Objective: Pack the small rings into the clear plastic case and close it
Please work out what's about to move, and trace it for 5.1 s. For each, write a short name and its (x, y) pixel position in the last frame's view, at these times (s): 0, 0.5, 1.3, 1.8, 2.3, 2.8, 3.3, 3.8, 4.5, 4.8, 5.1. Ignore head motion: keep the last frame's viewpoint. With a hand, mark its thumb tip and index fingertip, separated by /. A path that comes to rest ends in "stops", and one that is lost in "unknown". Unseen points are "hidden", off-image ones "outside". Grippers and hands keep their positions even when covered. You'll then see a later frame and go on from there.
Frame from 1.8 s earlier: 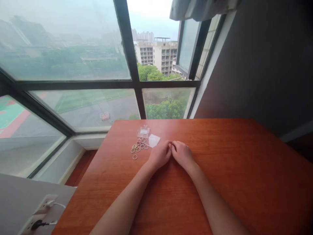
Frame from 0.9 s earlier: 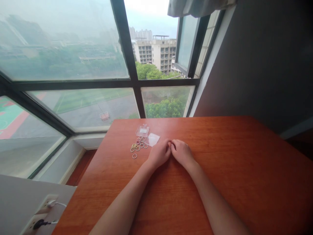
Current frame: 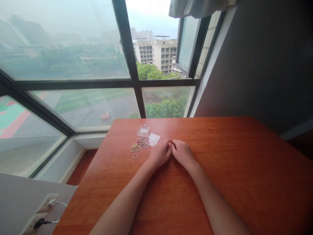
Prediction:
clear plastic lid: (154, 139) (154, 139) (154, 139) (154, 139) (154, 139) (153, 140) (158, 138) (164, 138) (176, 136) stops
bunch of small colored rings: (139, 146) (139, 146) (139, 146) (139, 146) (139, 146) (139, 146) (140, 146) (148, 145) (156, 145) (165, 150) (165, 152)
left hand: (170, 147)/(173, 144) (170, 148)/(173, 144) (170, 148)/(173, 144) (170, 148)/(173, 144) (153, 137)/(157, 134) (135, 133)/(135, 134) (140, 143)/(136, 145) unknown
right hand: (173, 144)/(172, 147) (173, 144)/(172, 147) (173, 144)/(172, 147) (173, 144)/(172, 147) (172, 145)/(171, 147) (158, 155)/(156, 144) (160, 152)/(159, 144) (167, 149)/(165, 145) (179, 142)/(177, 142) (178, 143)/(175, 141) (170, 151)/(169, 140)

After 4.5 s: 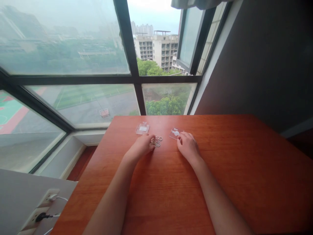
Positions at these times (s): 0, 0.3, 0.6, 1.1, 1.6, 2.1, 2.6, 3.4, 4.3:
clear plastic case: (143, 129) (143, 129) (143, 129) (143, 129) (153, 130) (162, 135) (163, 139) stops
bunch of small colored rings: (156, 142) (165, 147) (165, 149) (165, 149) (161, 153) (163, 155) stops
left hand: (152, 145)/(154, 140) (159, 148)/(163, 147) (156, 144)/(159, 135) (155, 140)/(159, 134) (151, 136)/(155, 134) (162, 142)/(166, 141) (157, 141)/(159, 139) (159, 156)/(160, 152) (159, 147)/(161, 145)
right hand: (180, 139)/(178, 140) (178, 141)/(175, 138) (170, 148)/(169, 137) (168, 147)/(166, 142) (162, 153)/(159, 150) (178, 141)/(174, 140) (179, 143)/(176, 144) (173, 152)/(171, 151) (176, 147)/(174, 147)

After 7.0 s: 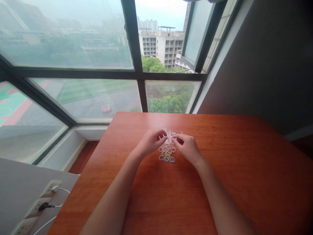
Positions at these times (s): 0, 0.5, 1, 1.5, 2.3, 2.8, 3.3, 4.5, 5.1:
small pale ring: (169, 137) (169, 137) (160, 131) hidden hidden hidden hidden hidden hidden
small yellow ring: hidden hidden hidden (169, 153) (172, 137) (171, 136) (160, 132) hidden hidden
left hand: (166, 138)/(166, 140) (166, 137)/(167, 139) (158, 132)/(159, 133) (158, 132)/(159, 133) (170, 137)/(170, 138) (167, 138)/(168, 138) (157, 132)/(158, 133) (158, 133)/(160, 131) (159, 134)/(162, 132)
right hand: (173, 140)/(171, 140) (174, 139)/(172, 139) (172, 147)/(170, 148) (174, 154)/(171, 156) (175, 139)/(174, 139) (176, 138)/(174, 138) (175, 141)/(173, 141) (172, 153)/(169, 154) (171, 155)/(169, 157)

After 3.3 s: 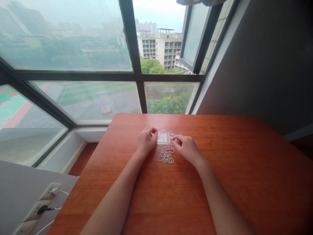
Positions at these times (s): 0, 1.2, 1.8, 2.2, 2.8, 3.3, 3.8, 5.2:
small yellow ring: hidden (166, 156) (166, 156) (167, 156) (172, 139) (160, 132) (161, 134) hidden
small yellow ring: hidden hidden hidden hidden (169, 156) (169, 156) (169, 156) (171, 137)
left hand: (156, 133)/(157, 134) (157, 134)/(159, 132) (158, 135)/(161, 133) (158, 135)/(161, 133) (170, 139)/(170, 142) (159, 132)/(159, 133) (158, 131)/(158, 131) (169, 136)/(169, 139)
right hand: (174, 142)/(172, 142) (171, 154)/(168, 155) (170, 156)/(169, 158) (170, 157)/(169, 159) (173, 141)/(173, 141) (173, 141)/(172, 142) (173, 144)/(172, 145) (176, 139)/(175, 138)

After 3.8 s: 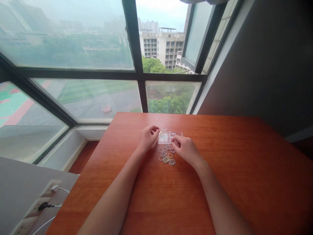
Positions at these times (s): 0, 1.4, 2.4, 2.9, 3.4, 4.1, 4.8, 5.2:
small yellow ring: (170, 155) (172, 137) (169, 136) (160, 132) (162, 134) hidden hidden hidden
small yellow ring: hidden (166, 159) (166, 159) (166, 159) (166, 159) (167, 158) (172, 139) (172, 139)
left hand: (158, 131)/(159, 130) (170, 136)/(170, 139) (167, 137)/(167, 138) (157, 132)/(158, 133) (156, 132)/(157, 132) (157, 132)/(159, 131) (163, 134)/(164, 134) (168, 137)/(168, 137)
right hand: (173, 144)/(172, 145) (176, 138)/(175, 138) (175, 139)/(174, 138) (174, 140)/(173, 139) (170, 147)/(168, 148) (171, 157)/(170, 160) (175, 140)/(175, 141) (175, 139)/(175, 140)

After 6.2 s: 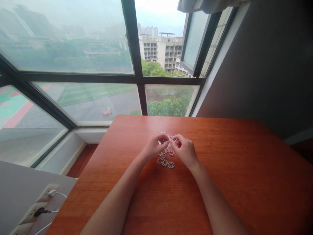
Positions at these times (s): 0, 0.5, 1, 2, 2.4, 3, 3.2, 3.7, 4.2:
small yellow ring: (170, 141) (160, 136) (161, 137) hidden hidden hidden hidden hidden hidden
small pink ring: hidden (171, 153) (171, 153) (170, 144) (171, 140) (170, 141) (168, 138) (165, 134) hidden
left hand: (169, 142)/(169, 144) (157, 135)/(158, 136) (157, 135)/(157, 136) (166, 138)/(166, 140) (171, 142)/(170, 144) (167, 142)/(168, 144) (166, 139)/(166, 140) (162, 136)/(164, 135) (162, 138)/(165, 137)
right hand: (173, 142)/(173, 142) (175, 142)/(174, 143) (174, 146)/(173, 147) (172, 144)/(172, 145) (173, 142)/(173, 143) (174, 142)/(174, 142) (174, 143)/(173, 143) (175, 150)/(173, 151) (175, 151)/(174, 153)

